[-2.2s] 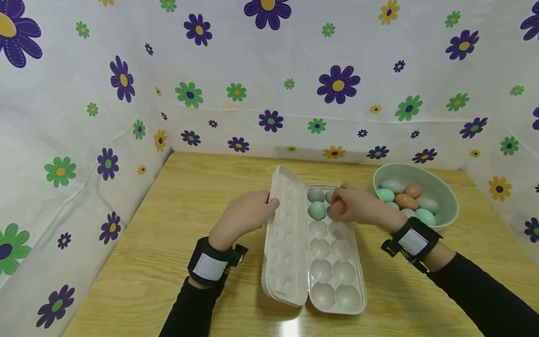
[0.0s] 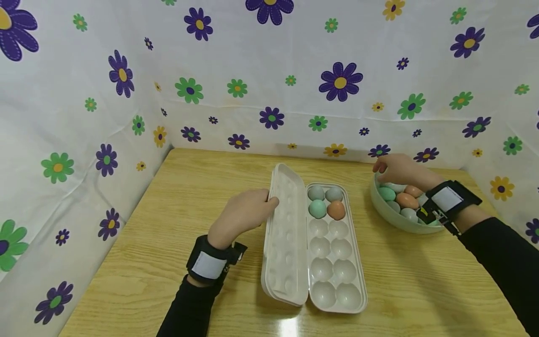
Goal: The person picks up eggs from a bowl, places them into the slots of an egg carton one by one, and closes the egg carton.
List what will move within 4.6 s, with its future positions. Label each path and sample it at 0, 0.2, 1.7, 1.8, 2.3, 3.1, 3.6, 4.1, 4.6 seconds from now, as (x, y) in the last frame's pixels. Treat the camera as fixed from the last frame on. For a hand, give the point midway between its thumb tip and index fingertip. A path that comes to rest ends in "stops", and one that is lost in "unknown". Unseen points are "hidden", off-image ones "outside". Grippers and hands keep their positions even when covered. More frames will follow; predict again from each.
gray egg: (394, 187) (394, 187) (392, 183) (392, 182) (389, 177) (383, 179) (380, 180) (374, 182) (365, 187)
right hand: (360, 176) (367, 176) (373, 182) (374, 182) (370, 177) (362, 180) (359, 181) (354, 183) (346, 187)

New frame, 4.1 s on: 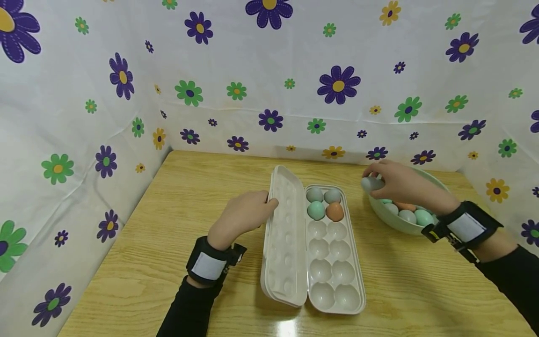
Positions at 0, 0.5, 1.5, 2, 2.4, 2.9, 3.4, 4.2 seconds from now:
gray egg: (372, 183) (363, 189) (338, 205) (321, 216) (315, 223) stops
right hand: (353, 185) (344, 189) (319, 205) (308, 216) (300, 221) stops

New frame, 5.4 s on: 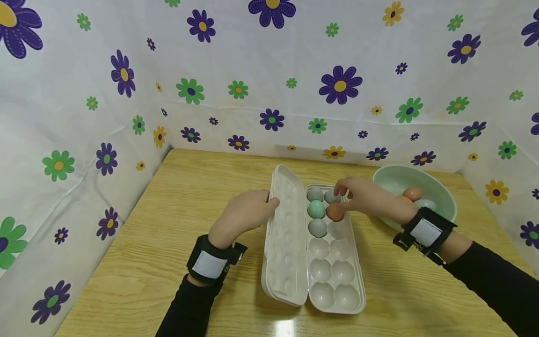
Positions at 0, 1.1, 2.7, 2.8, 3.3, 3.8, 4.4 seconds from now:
right hand: (324, 199) (367, 181) (387, 191) (387, 192) (384, 189) (385, 186) (382, 184)

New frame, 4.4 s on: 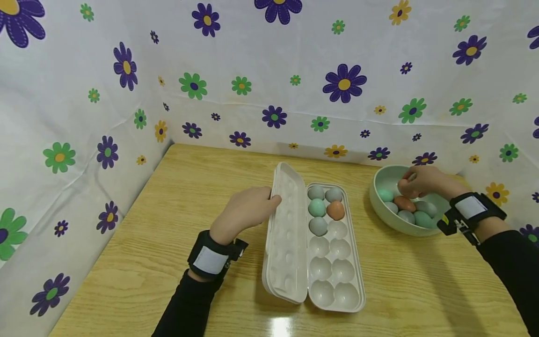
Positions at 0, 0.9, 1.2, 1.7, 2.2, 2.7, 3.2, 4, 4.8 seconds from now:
light brown egg: (407, 187) (393, 186) (387, 186) (375, 189) (366, 194) (353, 204) (340, 216) (336, 227) (337, 228)
right hand: (384, 184) (372, 185) (366, 185) (356, 187) (348, 193) (336, 202) (323, 214) (318, 219) (318, 218)

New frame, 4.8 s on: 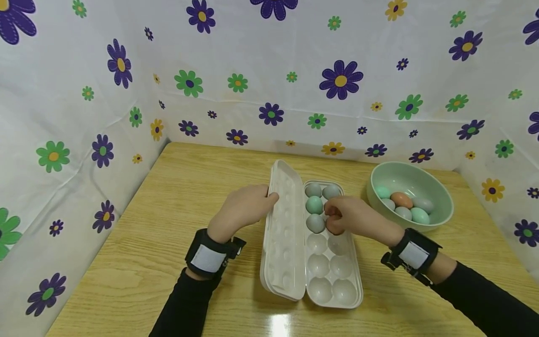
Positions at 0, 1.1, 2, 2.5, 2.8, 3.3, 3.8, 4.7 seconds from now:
right hand: (315, 215) (316, 217) (319, 210) (331, 195) (340, 189) (356, 180) (369, 180) (362, 188)

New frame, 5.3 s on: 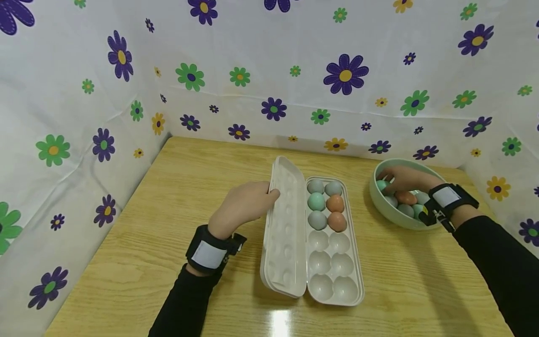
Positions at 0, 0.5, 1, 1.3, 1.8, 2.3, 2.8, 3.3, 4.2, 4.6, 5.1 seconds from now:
mint green egg: (382, 186) (386, 184) (391, 181) (392, 179) (384, 181) (371, 192) (359, 206) (347, 219) (329, 235) (328, 236) (318, 239)
right hand: (365, 185) (367, 182) (370, 179) (372, 178) (364, 181) (353, 191) (341, 205) (330, 216) (313, 233) stops

